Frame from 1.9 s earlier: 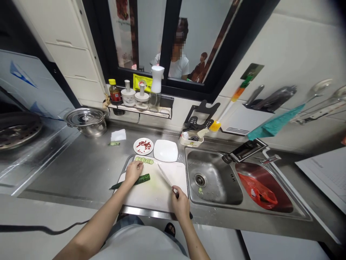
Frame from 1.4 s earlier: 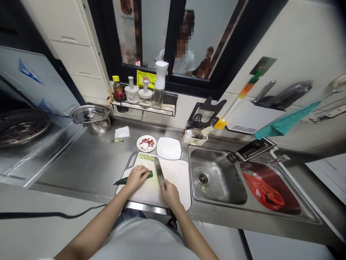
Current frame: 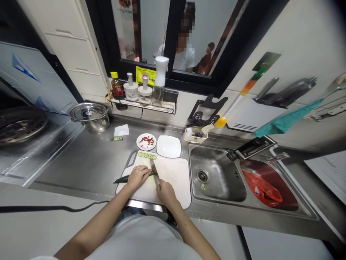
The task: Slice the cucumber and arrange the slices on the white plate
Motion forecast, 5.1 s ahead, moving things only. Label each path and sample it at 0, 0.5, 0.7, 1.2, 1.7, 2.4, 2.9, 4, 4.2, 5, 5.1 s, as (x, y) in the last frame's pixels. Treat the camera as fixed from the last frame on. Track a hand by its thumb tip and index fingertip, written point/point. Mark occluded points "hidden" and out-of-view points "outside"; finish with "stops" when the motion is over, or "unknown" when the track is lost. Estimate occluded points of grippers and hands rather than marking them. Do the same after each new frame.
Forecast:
kitchen knife: (156, 176) (158, 183) (157, 182) (155, 177) (156, 181) (153, 174) (154, 177) (154, 175) (155, 180) (159, 190) (159, 191)
right hand: (161, 185)/(159, 184) (163, 193)/(161, 192) (162, 191)/(160, 191) (160, 185)/(158, 184) (161, 190)/(159, 189) (157, 181)/(155, 180) (159, 186)/(157, 185) (158, 184)/(156, 181) (160, 190)/(158, 188) (165, 202)/(162, 199) (166, 203)/(162, 201)

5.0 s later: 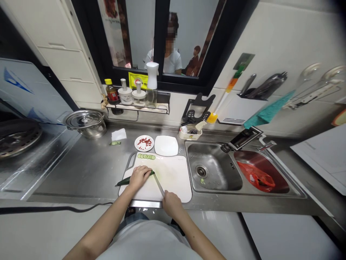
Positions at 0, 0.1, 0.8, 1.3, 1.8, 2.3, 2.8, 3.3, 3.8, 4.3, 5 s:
kitchen knife: (161, 188) (161, 189) (170, 182) (170, 178) (171, 184) (171, 184) (171, 184) (171, 182) (174, 181) stops
round cucumber slice: hidden hidden (167, 176) (167, 176) (165, 175) (164, 175) (164, 175) (156, 162) (153, 158) stops
left hand: (150, 171)/(152, 171) (150, 171)/(152, 171) (150, 171)/(151, 169) (148, 165)/(148, 163) (164, 174)/(163, 169) (165, 175)/(163, 174) (164, 175)/(165, 172) (154, 162)/(154, 161) (151, 158)/(150, 155) (152, 156)/(153, 156) (153, 156)/(154, 158)
right hand: (168, 198)/(165, 196) (168, 198)/(165, 197) (177, 191)/(174, 187) (179, 187)/(176, 183) (177, 187)/(174, 178) (176, 187)/(173, 179) (176, 187)/(174, 179) (181, 191)/(178, 180) (182, 191)/(180, 182) stops

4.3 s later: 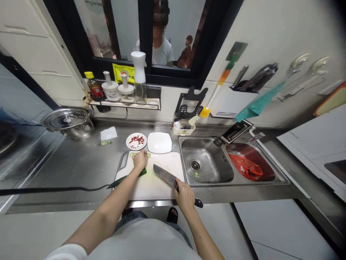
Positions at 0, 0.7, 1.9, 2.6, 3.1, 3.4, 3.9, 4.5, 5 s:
kitchen knife: (170, 179) (170, 180) (166, 174) (165, 174) stops
long dark green cucumber: (126, 179) (126, 179) (127, 178) (106, 165) (110, 165) stops
round cucumber slice: (149, 155) (149, 155) (148, 155) (148, 155) (148, 155) (148, 155) (148, 155) (148, 155) (148, 166)
left hand: (145, 155)/(146, 154) (146, 154)/(147, 156) (134, 179)/(136, 171) (116, 159)/(109, 157) (118, 160)/(112, 157) (118, 159)/(111, 157) (144, 160)/(144, 157) (148, 156)/(148, 154) (147, 164)/(149, 163)
right hand: (178, 189)/(176, 180) (178, 188)/(175, 179) (171, 181)/(170, 182) stops

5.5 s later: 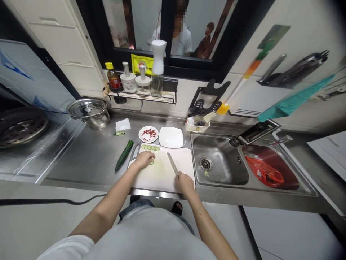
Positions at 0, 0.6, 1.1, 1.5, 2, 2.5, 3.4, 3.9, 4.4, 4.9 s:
kitchen knife: (174, 167) (163, 175) (163, 175) (163, 174) (162, 173) (160, 172) (161, 173) (161, 169) (162, 169) (167, 174)
right hand: (179, 176)/(178, 176) (169, 183)/(168, 184) (169, 183)/(168, 183) (170, 182)/(168, 181) (169, 180)/(167, 179) (168, 179)/(165, 178) (169, 181)/(166, 179) (170, 176)/(167, 175) (172, 175)/(169, 176) (175, 181)/(174, 182)

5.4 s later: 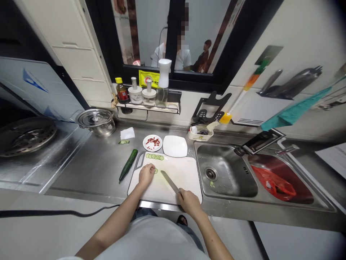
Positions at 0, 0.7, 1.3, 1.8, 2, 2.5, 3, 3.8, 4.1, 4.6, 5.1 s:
kitchen knife: (173, 185) (173, 183) (175, 182) (178, 184) (178, 184) (176, 183) (169, 186) (168, 186) (168, 185) (166, 184) (166, 183)
round cucumber slice: (156, 171) (147, 161) stops
round cucumber slice: (162, 157) (162, 157) (162, 157) (162, 158) (162, 158) (160, 166) (156, 173) stops
left hand: (153, 170)/(155, 170) (144, 160)/(146, 158) (149, 159)/(149, 157) (162, 158)/(161, 157) (161, 158)/(161, 156) (157, 165)/(158, 163) (152, 171)/(153, 168) stops
right hand: (180, 193)/(179, 195) (180, 190)/(179, 194) (182, 191)/(181, 194) (184, 194)/(183, 196) (185, 194)/(184, 196) (183, 193)/(182, 195) (177, 195)/(175, 195) (176, 197)/(174, 194) (176, 197)/(173, 193) (176, 196)/(172, 192) (173, 193)/(170, 190)

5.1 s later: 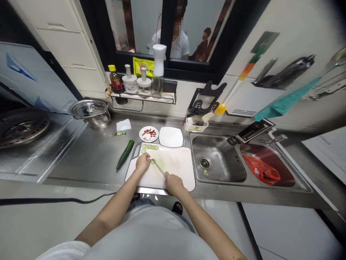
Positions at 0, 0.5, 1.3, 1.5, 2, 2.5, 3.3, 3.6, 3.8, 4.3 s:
kitchen knife: (162, 170) (163, 172) (161, 170) (162, 169) (162, 168) (164, 168) (167, 174) (172, 171) (174, 169) (174, 167)
right hand: (169, 179)/(166, 177) (171, 182)/(167, 179) (169, 178)/(166, 176) (171, 177)/(167, 175) (172, 174)/(168, 173) (172, 176)/(168, 173) (177, 182)/(174, 181) (177, 179)/(176, 179) (179, 177)/(178, 178) (178, 175)/(178, 175)

